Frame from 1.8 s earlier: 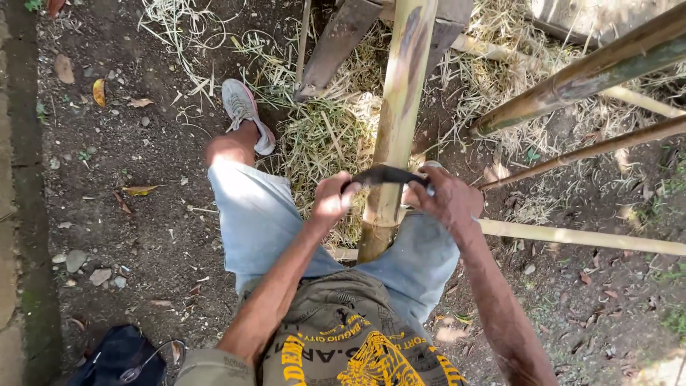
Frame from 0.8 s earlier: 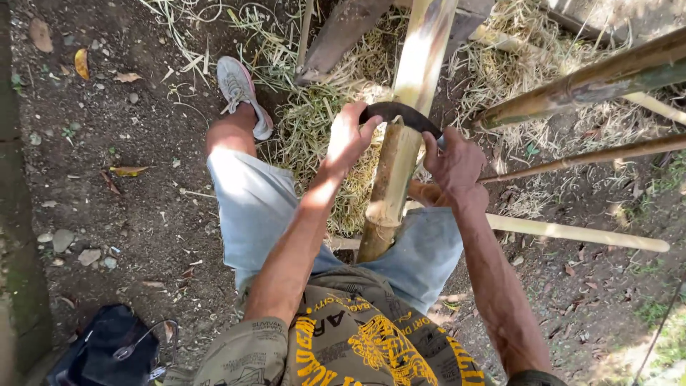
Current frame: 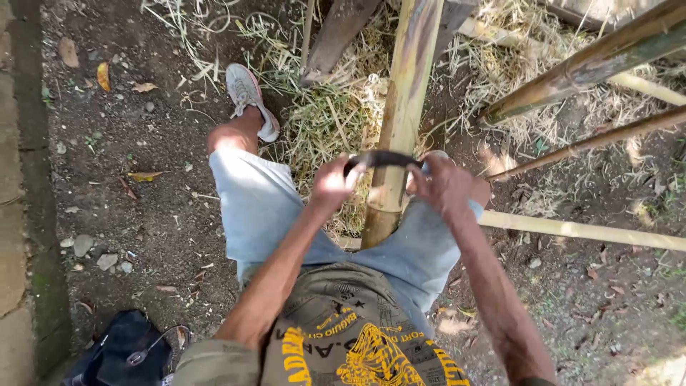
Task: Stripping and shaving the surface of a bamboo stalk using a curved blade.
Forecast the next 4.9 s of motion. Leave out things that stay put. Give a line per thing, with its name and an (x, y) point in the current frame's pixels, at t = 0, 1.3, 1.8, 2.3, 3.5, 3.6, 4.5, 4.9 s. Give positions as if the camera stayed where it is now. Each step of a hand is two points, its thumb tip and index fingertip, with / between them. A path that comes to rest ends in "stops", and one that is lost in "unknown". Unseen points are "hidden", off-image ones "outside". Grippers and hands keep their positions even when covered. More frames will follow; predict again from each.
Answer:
curved sickle blade: (384, 158) (380, 202) (390, 176) (397, 102) (375, 200) (375, 200) (397, 90) (385, 154)
thick pale bamboo stalk: (402, 116) (401, 81) (397, 103) stops
left hand: (358, 167)/(352, 172) (404, 161)/(394, 135) (376, 167)/(369, 152) (370, 106)/(364, 106) (351, 206)/(338, 206) (350, 206)/(339, 206) (364, 95)/(360, 95) (359, 161)/(352, 156)
right hand: (410, 168)/(425, 170) (392, 209)/(406, 204) (400, 187)/(412, 184) (415, 119)/(430, 119) (397, 213)/(404, 208) (398, 211)/(406, 208) (419, 101)/(426, 113) (405, 169)/(419, 168)

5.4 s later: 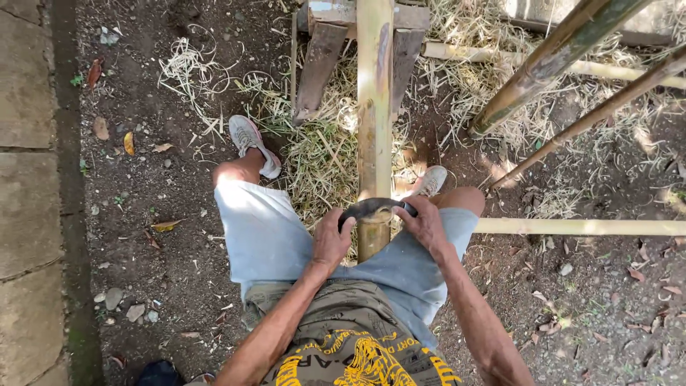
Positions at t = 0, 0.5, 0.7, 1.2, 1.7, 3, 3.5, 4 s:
curved sickle blade: (374, 205) (375, 174) (373, 210) (377, 184) (375, 110) (373, 164) (371, 213) (372, 154)
left hand: (352, 218)/(343, 220) (351, 184)/(342, 179) (351, 225)/(340, 218) (355, 195)/(345, 192) (349, 123)/(341, 123) (347, 177)/(348, 169) (351, 226)/(342, 226) (349, 163)/(342, 171)
right hand: (395, 210)/(402, 203) (395, 179)/(408, 171) (395, 214)/(403, 208) (396, 193)/(402, 185) (397, 119)/(407, 120) (398, 173)/(410, 170) (394, 215)/(404, 206) (395, 161)/(405, 155)

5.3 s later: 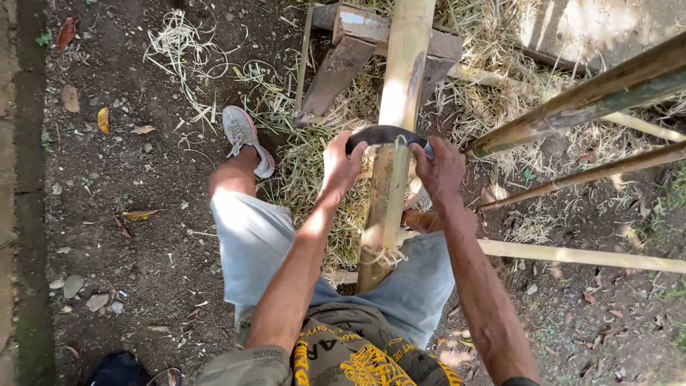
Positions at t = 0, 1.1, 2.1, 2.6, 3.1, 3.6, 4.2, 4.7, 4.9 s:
curved sickle blade: (387, 134) (376, 228) (385, 46) (381, 99) (379, 171) (361, 250) (375, 145) (388, 55) (387, 53)
left hand: (362, 145)/(359, 146) (348, 240)/(344, 242) (358, 64)/(353, 69) (355, 114)/(351, 117) (353, 180)/(354, 181) (342, 260)/(339, 260) (348, 159)/(348, 166) (357, 72)/(348, 71) (356, 71)/(348, 72)
right hand: (411, 144)/(425, 146) (397, 241)/(407, 231) (405, 44)/(428, 50) (399, 103)/(423, 109) (403, 182)/(420, 188) (384, 263)/(399, 260) (400, 148)/(417, 147) (412, 62)/(435, 65) (411, 60)/(431, 60)

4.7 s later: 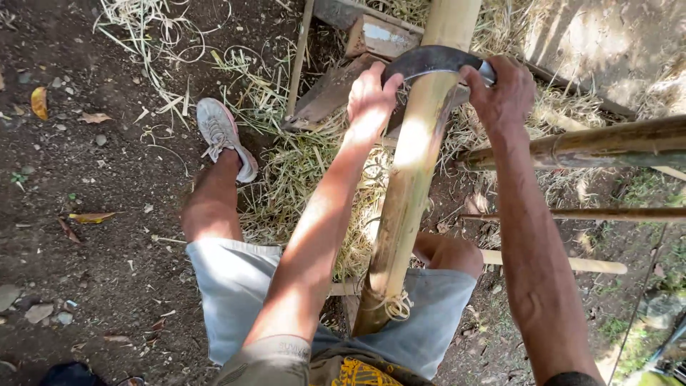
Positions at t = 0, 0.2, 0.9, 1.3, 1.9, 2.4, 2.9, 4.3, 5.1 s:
curved sickle blade: (435, 58) (434, 54) (421, 118) (413, 167) (399, 237) (380, 272) (413, 140) (404, 207) (382, 278)
left hand: (399, 74)/(385, 68) (398, 72)/(385, 69) (388, 131)/(374, 124) (381, 178)/(373, 182) (370, 244)/(362, 244) (353, 283)/(344, 284) (383, 158)/(372, 149) (371, 217)/(361, 216) (352, 288)/(339, 289)
right hand: (461, 70)/(484, 76) (460, 67)/(480, 70) (445, 129)/(469, 130) (437, 177)/(453, 178) (424, 249)/(440, 245) (410, 283)/(421, 271) (440, 150)/(455, 158) (425, 218)/(443, 214) (409, 292)/(420, 282)

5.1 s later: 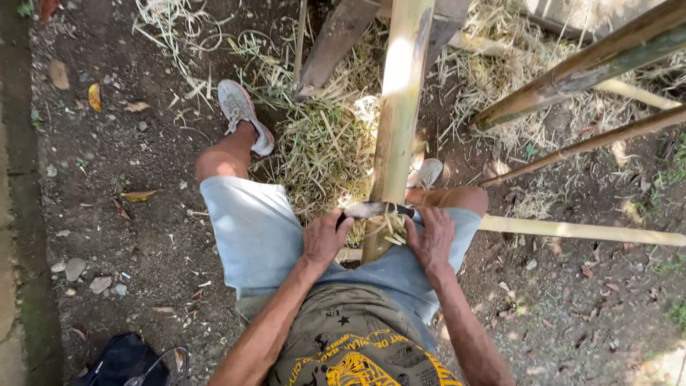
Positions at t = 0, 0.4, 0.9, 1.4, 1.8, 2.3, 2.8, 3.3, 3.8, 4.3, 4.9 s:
curved sickle blade: (379, 208) (378, 165) (372, 154) (377, 143) (396, 98) (409, 11) (398, 62) (395, 122) (391, 190) (392, 139) (407, 17)
thick pale bamboo stalk: (397, 120) (398, 104) (395, 102) (389, 98) (396, 100) stops
left hand: (352, 220)/(340, 224) (380, 231)/(363, 212) (390, 229)/(389, 204) (402, 217)/(368, 200) (374, 108)/(365, 89) (378, 17)/(375, 6) (370, 68)/(365, 58) (368, 128)/(366, 117) (367, 205)/(361, 199) (369, 148)/(363, 149) (377, 27)/(368, 23)
right hand: (407, 219)/(417, 207) (411, 184)/(423, 177) (406, 169)/(410, 171) (408, 161)/(413, 165) (417, 116)/(423, 112) (428, 35)/(436, 36) (419, 81)/(426, 74) (407, 136)/(416, 134) (406, 197)/(408, 193) (413, 149)/(416, 152) (430, 36)/(439, 41)

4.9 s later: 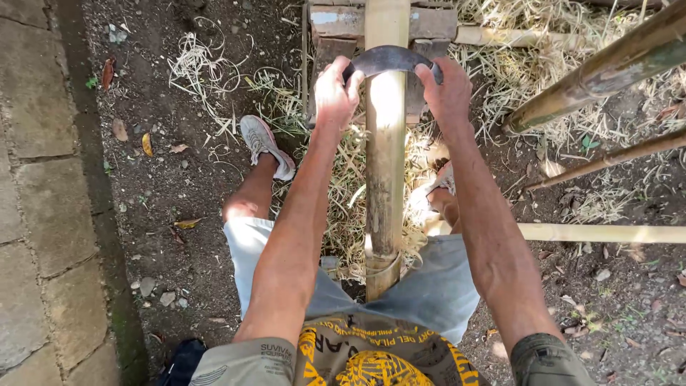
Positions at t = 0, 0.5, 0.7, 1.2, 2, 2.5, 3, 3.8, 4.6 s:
curved sickle blade: (390, 58) (389, 126) (387, 151) (384, 237) (393, 92) (390, 125) (386, 210) (392, 169) (393, 177)
left hand: (360, 75)/(350, 73) (359, 138)/(353, 143) (358, 167)/(353, 168) (357, 255)/(349, 255) (359, 106)/(354, 112) (361, 142)/(353, 146) (361, 225)/(351, 221) (367, 181)/(360, 178) (363, 193)/(361, 194)
right hand: (418, 70)/(432, 71) (416, 131)/(424, 132) (412, 158)/(421, 160) (411, 243)/(412, 237) (423, 103)/(428, 98) (415, 130)/(422, 129) (412, 209)/(421, 203) (415, 178)/(422, 174) (419, 181)/(427, 178)

